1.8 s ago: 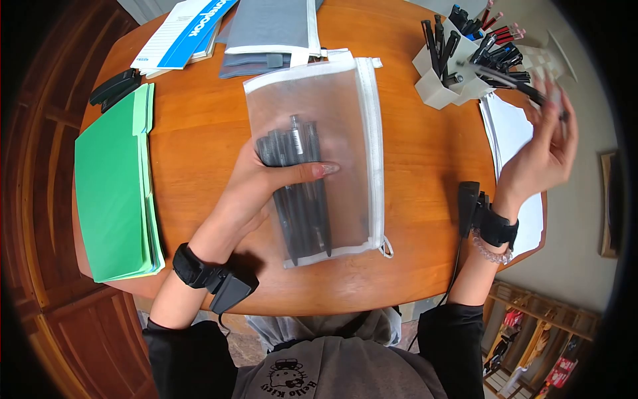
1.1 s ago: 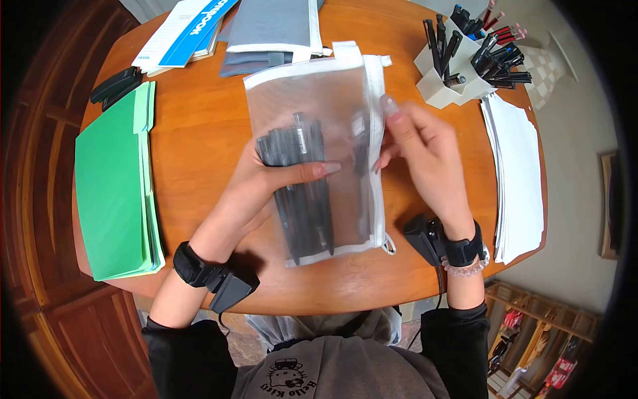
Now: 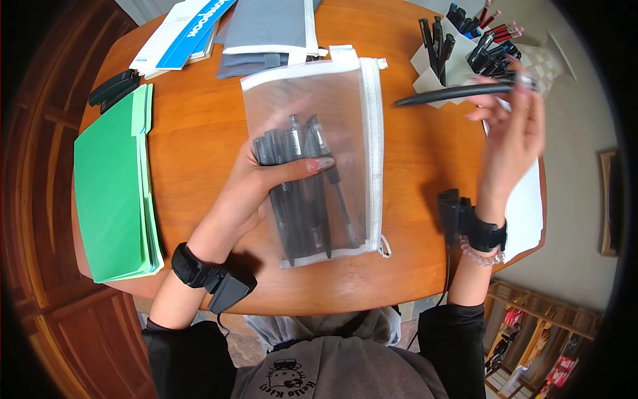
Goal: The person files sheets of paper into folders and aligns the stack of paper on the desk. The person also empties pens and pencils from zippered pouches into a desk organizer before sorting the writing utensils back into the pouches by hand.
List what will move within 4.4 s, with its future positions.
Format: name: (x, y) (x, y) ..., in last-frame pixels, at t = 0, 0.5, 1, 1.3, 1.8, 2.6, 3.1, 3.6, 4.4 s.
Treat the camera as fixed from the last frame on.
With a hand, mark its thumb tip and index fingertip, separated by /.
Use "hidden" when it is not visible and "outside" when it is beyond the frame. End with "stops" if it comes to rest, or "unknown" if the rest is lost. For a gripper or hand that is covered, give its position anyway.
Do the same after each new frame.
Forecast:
clear gel pen with black grip: (334, 180) (329, 210) hidden hidden hidden hidden hidden hidden hidden
black pen: (461, 92) (385, 136) hidden hidden hidden hidden hidden hidden hidden
black pen: hidden hidden hidden hidden (457, 73) (355, 169) (323, 170) stops
black pen: hidden hidden hidden hidden hidden hidden (433, 45) (442, 56) (394, 106)
left hand: (317, 168)/(309, 105) (319, 168)/(311, 117) (312, 155)/(300, 107) (316, 159)/(301, 104) (319, 162)/(310, 104) (304, 146)/(307, 103) (301, 147)/(293, 98) (303, 149)/(295, 104) (304, 146)/(295, 98)
right hand: (522, 85)/(504, 63) (409, 104)/(418, 61) (389, 117)/(394, 71) (413, 98)/(432, 60) (436, 89)/(456, 61) (391, 108)/(378, 80) (418, 92)/(416, 74) (426, 91)/(436, 72) (412, 97)/(434, 56)

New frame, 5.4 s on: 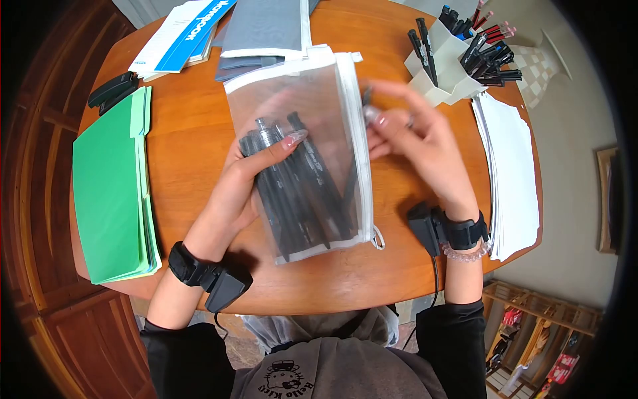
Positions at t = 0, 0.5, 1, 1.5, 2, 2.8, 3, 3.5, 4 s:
white mesh zipper pouch: (304, 156) (307, 157) (311, 163) (309, 163) (311, 162) (309, 158) (308, 157) (311, 158) (289, 143)
black pen: (356, 160) (333, 184) (335, 190) (335, 189) hidden hidden hidden hidden hidden
black pen: (418, 49) (418, 49) (467, 80) (427, 89) (331, 176) (326, 178) (325, 178) (328, 181) hidden
black pen: (427, 45) (427, 45) (427, 45) (427, 45) (427, 45) (434, 73) (482, 77) (379, 116) hidden
left hand: (294, 140)/(293, 105) (304, 157)/(296, 101) (305, 159)/(300, 104) (306, 158)/(300, 103) (302, 155)/(299, 108) (301, 148)/(297, 104) (299, 146)/(293, 102) (302, 151)/(297, 106) (267, 124)/(269, 98)
right hand: (382, 115)/(378, 87) (417, 89)/(425, 66) (477, 77)/(500, 67) (465, 80)/(489, 56) (363, 134)/(349, 122) (425, 88)/(433, 69) (482, 74)/(484, 65) (402, 102)/(407, 53) (373, 138)/(378, 72)

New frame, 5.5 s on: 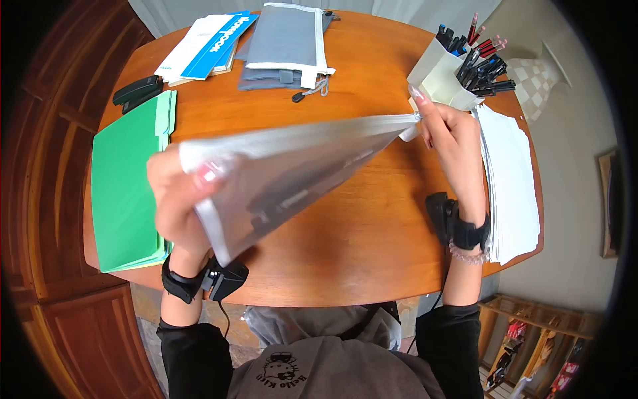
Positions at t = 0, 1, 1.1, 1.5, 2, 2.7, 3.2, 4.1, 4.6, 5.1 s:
white mesh zipper pouch: (294, 170) (407, 110) (395, 78) (352, 43) (354, 50) stops
white mesh zipper pouch: (288, 38) (288, 38) (288, 38) (288, 38) (288, 38) (269, 97) (295, 180) (305, 161) (311, 170) (314, 170)
left hand: (205, 175)/(220, 157) (301, 149)/(313, 142) (294, 139)/(308, 133) (279, 124)/(296, 121) (253, 111)/(263, 105) (207, 102)/(213, 98) (250, 100)/(265, 86) (261, 111)/(287, 109) (270, 114)/(302, 117) (266, 114)/(298, 116)
right hand: (411, 102)/(419, 137) (410, 84)/(412, 54) (394, 57)/(399, 34) (300, 62)/(329, 54) (331, 55)/(335, 73) (317, 125)/(333, 144) (354, 168)/(348, 166) (471, 91)/(488, 75) (472, 91)/(483, 82) (518, 98)/(521, 85)

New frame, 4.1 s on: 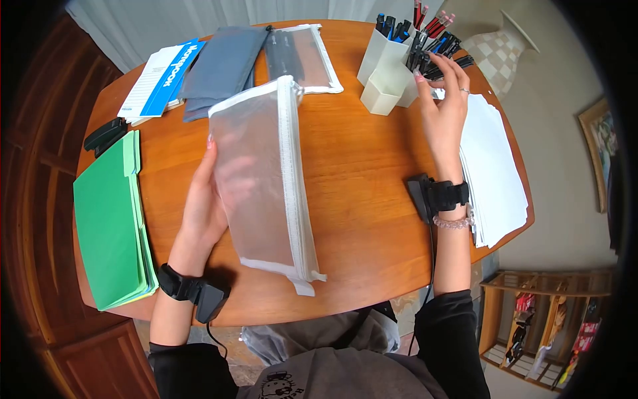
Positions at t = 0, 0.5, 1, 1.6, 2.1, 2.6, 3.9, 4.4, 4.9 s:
white mesh zipper pouch: (264, 180) (272, 189) (273, 188) (261, 180) (270, 175) (271, 174) (277, 183) (274, 182) (272, 177)
black pen: hidden (437, 74) (421, 75) (289, 186) (251, 202) (252, 203) (255, 210) stops
black pen: hidden hidden hidden hidden hidden (444, 63) (371, 104) (324, 177) (353, 113)
left hand: (206, 142)/(233, 134) (215, 143)/(248, 139) (212, 143)/(244, 138) (218, 144)/(237, 127) (245, 160)/(250, 141) (244, 158)/(252, 142) (254, 165)/(268, 142) (227, 146)/(263, 135) (212, 142)/(248, 123)
right hand: (419, 75)/(435, 55) (423, 75)/(433, 64) (467, 70)/(471, 56) (311, 134)/(302, 120) (385, 90)/(378, 75) (427, 72)/(426, 54) (409, 76)/(419, 64) (314, 136)/(309, 129) (400, 79)/(391, 72)

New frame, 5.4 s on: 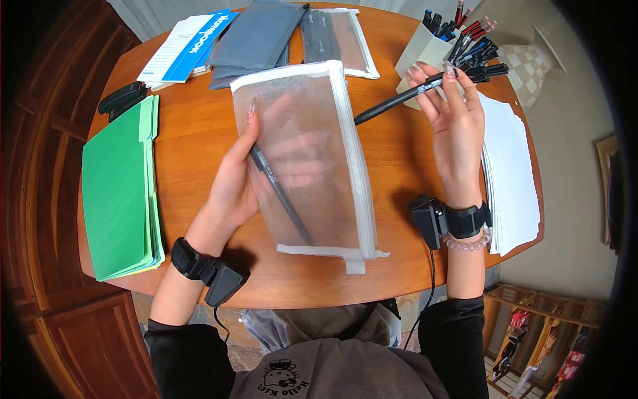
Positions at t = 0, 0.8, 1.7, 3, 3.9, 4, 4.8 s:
white mesh zipper pouch: (306, 160) (313, 161) (304, 138) (308, 145) stops
black pen: (280, 193) (281, 187) (267, 153) (268, 167) stops
black pen: (404, 97) (286, 183) (278, 149) (277, 163) (282, 159) stops
black pen: hidden hidden (485, 75) (415, 83) (293, 163) stops
left hand: (245, 111)/(289, 101) (252, 117)/(298, 114) (286, 135)/(296, 104) (284, 139)/(296, 118) (298, 156)/(302, 117) (301, 158)/(304, 116) (302, 160)/(307, 117)
right hand: (452, 72)/(445, 69) (325, 168)/(296, 152) (474, 82)/(480, 78) (467, 73)/(467, 68) (467, 73)/(478, 60) (455, 74)/(482, 60) (532, 89)/(557, 92)

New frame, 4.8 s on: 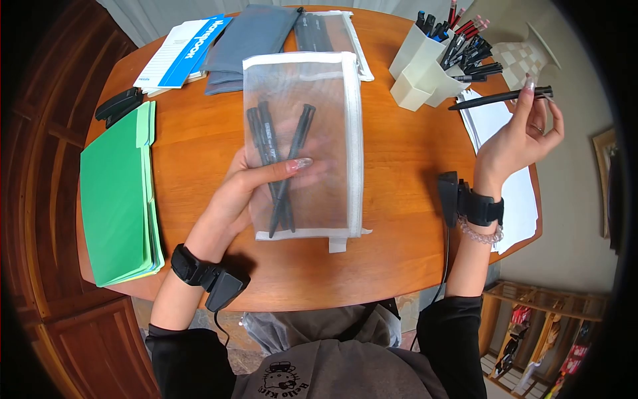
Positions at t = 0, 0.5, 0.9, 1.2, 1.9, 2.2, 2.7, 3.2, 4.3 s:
white mesh zipper pouch: (305, 146) (306, 146) (302, 146) (292, 141) (298, 144) stops
black pen: (266, 168) (267, 168) (263, 167) (253, 164) (259, 167) stops
black pen: (290, 170) (291, 171) (294, 169) (285, 162) (290, 166) (289, 166) (277, 166) stops
black pen: (500, 97) (364, 109) (278, 167) (266, 162) (271, 166) (271, 166) (264, 167) stops
black pen: hidden hidden hidden (479, 73) (454, 77) (325, 159) (294, 160) stops
left hand: (297, 164)/(301, 121) (298, 165)/(303, 124) (296, 163)/(301, 131) (285, 149)/(287, 121) (290, 154)/(296, 129) stops
right hand: (526, 87)/(552, 90) (405, 81)/(411, 66) (354, 115)/(325, 115) (469, 72)/(468, 58) (489, 73)/(516, 63) (354, 114)/(357, 83) (405, 83)/(396, 65) (430, 77)/(461, 58) (446, 68)/(442, 59)

